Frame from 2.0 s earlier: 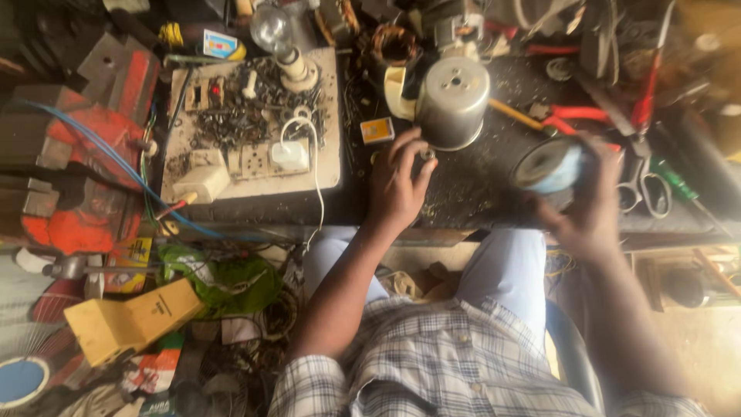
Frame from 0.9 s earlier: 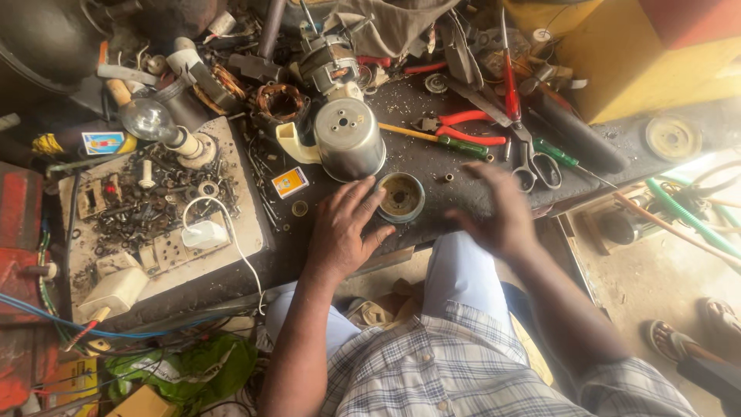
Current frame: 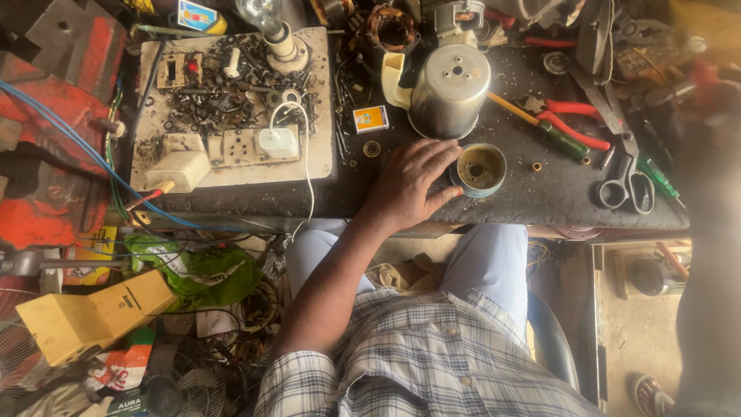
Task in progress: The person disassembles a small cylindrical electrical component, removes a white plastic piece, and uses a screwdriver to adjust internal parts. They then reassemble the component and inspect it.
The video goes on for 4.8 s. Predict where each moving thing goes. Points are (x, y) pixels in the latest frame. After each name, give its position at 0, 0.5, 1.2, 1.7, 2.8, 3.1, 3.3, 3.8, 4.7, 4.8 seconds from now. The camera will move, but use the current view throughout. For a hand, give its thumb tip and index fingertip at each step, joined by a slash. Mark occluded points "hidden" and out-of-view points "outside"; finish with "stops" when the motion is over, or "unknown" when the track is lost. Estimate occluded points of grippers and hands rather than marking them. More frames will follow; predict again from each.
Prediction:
round blue-rimmed jar base: (478, 169) (489, 186) (486, 164) stops
red-handled screwdriver: (702, 83) (509, 150) (449, 109) (464, 119) (507, 137) (493, 129) (497, 131) (496, 128) stops
red-handled cutting pliers: (565, 119) (565, 119) (565, 119) (565, 119) (584, 99) (693, 108) (654, 137) (630, 126) (615, 129) (616, 130)
left hand: (462, 192)/(457, 145) (494, 183)/(498, 157) (477, 138)/(477, 127) (483, 143)/(482, 129) (508, 152)/(507, 129) (499, 148)/(501, 127) (502, 148)/(495, 130) stops
right hand: (644, 130)/(654, 107) (508, 169)/(531, 125) (603, 137)/(639, 100) (595, 94)/(606, 74) (591, 128)/(613, 67) (675, 116)/(682, 79) (656, 141)/(671, 113) (599, 151)/(636, 118) (588, 151)/(628, 119) (589, 154)/(629, 121)

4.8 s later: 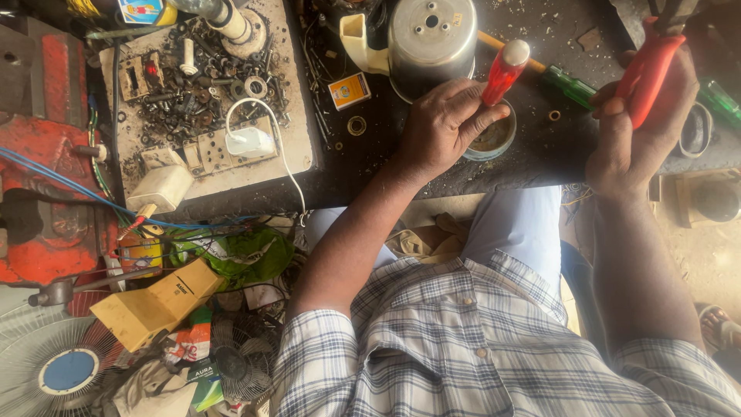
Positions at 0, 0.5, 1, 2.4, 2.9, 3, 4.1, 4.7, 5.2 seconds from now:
red-handled screwdriver: (502, 79) (499, 81) (505, 72) (517, 73) (507, 77) (509, 80) (505, 79) (526, 81) (513, 79)
red-handled cutting pliers: (653, 63) (654, 64) (678, 72) (621, 36) (602, 52) (603, 50) (611, 62) (635, 83) (619, 81)
left hand: (507, 114)/(499, 94) (506, 111)/(500, 90) (500, 107)/(497, 81) (500, 112)/(502, 78) (504, 108)/(502, 88) (505, 109)/(506, 87) (505, 110)/(512, 73) (508, 124)/(513, 90) (504, 127)/(507, 107)
right hand: (616, 101)/(670, 48) (619, 98)/(673, 49) (639, 115)/(695, 52) (626, 74)/(588, 9) (611, 74)/(582, 7) (610, 72)/(582, 6) (601, 77)/(609, 4) (608, 105)/(664, 61) (600, 107)/(644, 63)

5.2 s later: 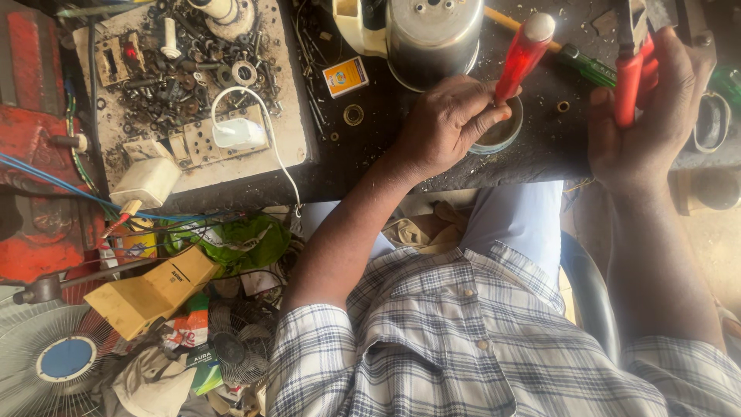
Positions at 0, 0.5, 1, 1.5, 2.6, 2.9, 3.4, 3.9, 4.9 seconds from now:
round blue-rimmed jar base: (497, 125) (497, 125) (497, 125) (497, 125) (497, 125) (497, 125) (497, 125) (497, 125) (439, 177)
red-handled screwdriver: (520, 63) (532, 63) (484, 33) (400, 124) (414, 104) stops
red-handled cutting pliers: (633, 65) (638, 43) (605, 48) (610, 43) (613, 43) (616, 44) (617, 46) (620, 47) (631, 61)
small metal bushing: hidden hidden hidden hidden (425, 119) (427, 119) (437, 141) (441, 149) (447, 166)
left hand: (508, 115)/(513, 93) (519, 108)/(518, 80) (436, 96)/(440, 75) (372, 161)/(365, 138) (426, 129)/(412, 117) (426, 133)/(420, 112) (441, 149)/(430, 134) (459, 158)/(452, 143) (463, 196)/(431, 121)
right hand: (611, 93)/(663, 45) (606, 89)/(676, 40) (588, 89)/(635, 49) (603, 88)/(631, 55) (606, 99)/(631, 70) (606, 101)/(636, 69) (602, 103)/(638, 69) (602, 103)/(639, 67) (459, 173)/(448, 163)

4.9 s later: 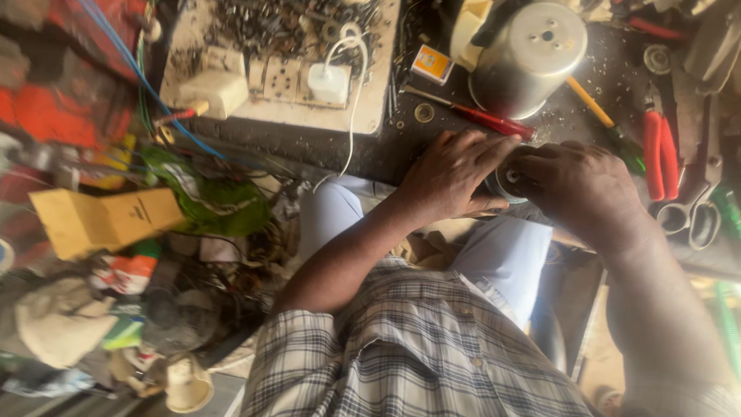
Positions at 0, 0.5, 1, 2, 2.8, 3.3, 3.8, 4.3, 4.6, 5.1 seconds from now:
round blue-rimmed jar base: (513, 178) (508, 178) (518, 181) (537, 186) (542, 186) (537, 191) (540, 191) (549, 193) (554, 192) (556, 190)
left hand: (509, 209)/(512, 134) (507, 211)/(513, 129) (514, 212)/(522, 132) (530, 221)/(542, 138) (529, 224)/(543, 148) (516, 222)/(536, 157) (512, 223)/(536, 161) (520, 223)/(541, 162) (521, 225)/(547, 164) (524, 225)/(553, 162)
right hand: (522, 184)/(513, 174) (508, 177)/(509, 173) (522, 178)/(520, 175) (538, 183)/(541, 187) (523, 218)/(547, 174) (519, 221)/(542, 187) (518, 226)/(542, 188) (523, 227)/(549, 188) (526, 226)/(553, 194) (529, 227)/(556, 192)

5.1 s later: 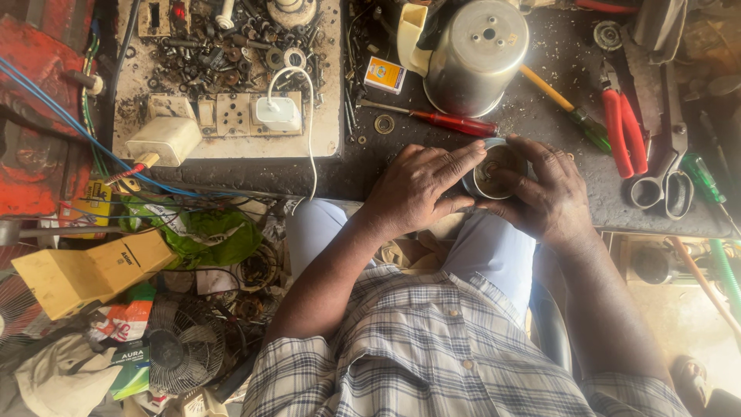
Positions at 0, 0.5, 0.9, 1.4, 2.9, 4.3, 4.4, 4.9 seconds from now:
round blue-rimmed jar base: (496, 170) (498, 169) (494, 171) (471, 160) (455, 167) (453, 180) stops
left hand: (472, 208)/(482, 145) (473, 209)/(486, 144) (468, 187)/(473, 142) (445, 159)/(441, 131) (438, 158)/(436, 126) (463, 215)/(456, 124) (462, 213)/(453, 122) (460, 209)/(447, 123)
right hand: (481, 208)/(498, 172) (482, 208)/(501, 169) (494, 205)/(504, 167) (518, 137)/(470, 141) (489, 172)/(467, 170) (458, 188)/(454, 165) (455, 185)/(443, 157) (453, 185)/(445, 167)

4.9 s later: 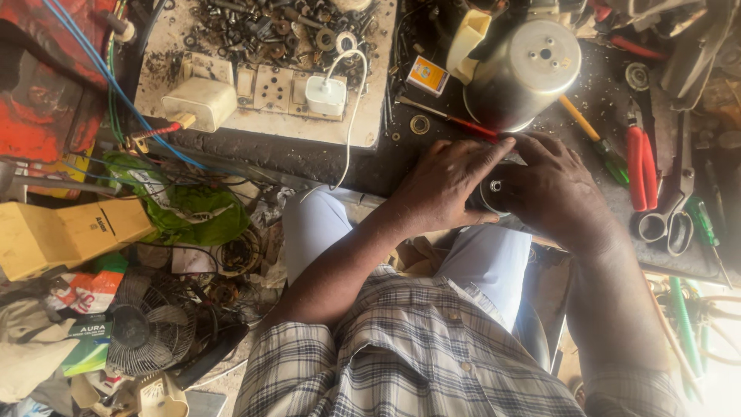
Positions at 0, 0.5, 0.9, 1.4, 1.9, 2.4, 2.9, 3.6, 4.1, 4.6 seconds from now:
round blue-rimmed jar base: (494, 190) (494, 188) (495, 190) (498, 188) (494, 183) (493, 183) (498, 186) (580, 3) (572, 4) (573, 8)
small metal bushing: (496, 185) (491, 184) (496, 185) (563, 80) (544, 35) (542, 33) (543, 38) hidden hidden hidden
left hand: (497, 220)/(506, 136) (498, 219)/(504, 132) (496, 220)/(503, 133) (493, 220)/(500, 136) (492, 221)/(502, 130) (490, 221)/(503, 129) (493, 221)/(502, 133) (570, 52)/outside (567, 51)/outside (562, 63)/outside
right hand: (496, 196)/(490, 177) (494, 193)/(489, 179) (496, 196)/(489, 179) (571, 96)/(579, 57) (540, 54)/(546, 20) (544, 48)/(543, 14) (578, 57)/outside (588, 55)/outside (576, 54)/outside (580, 59)/outside

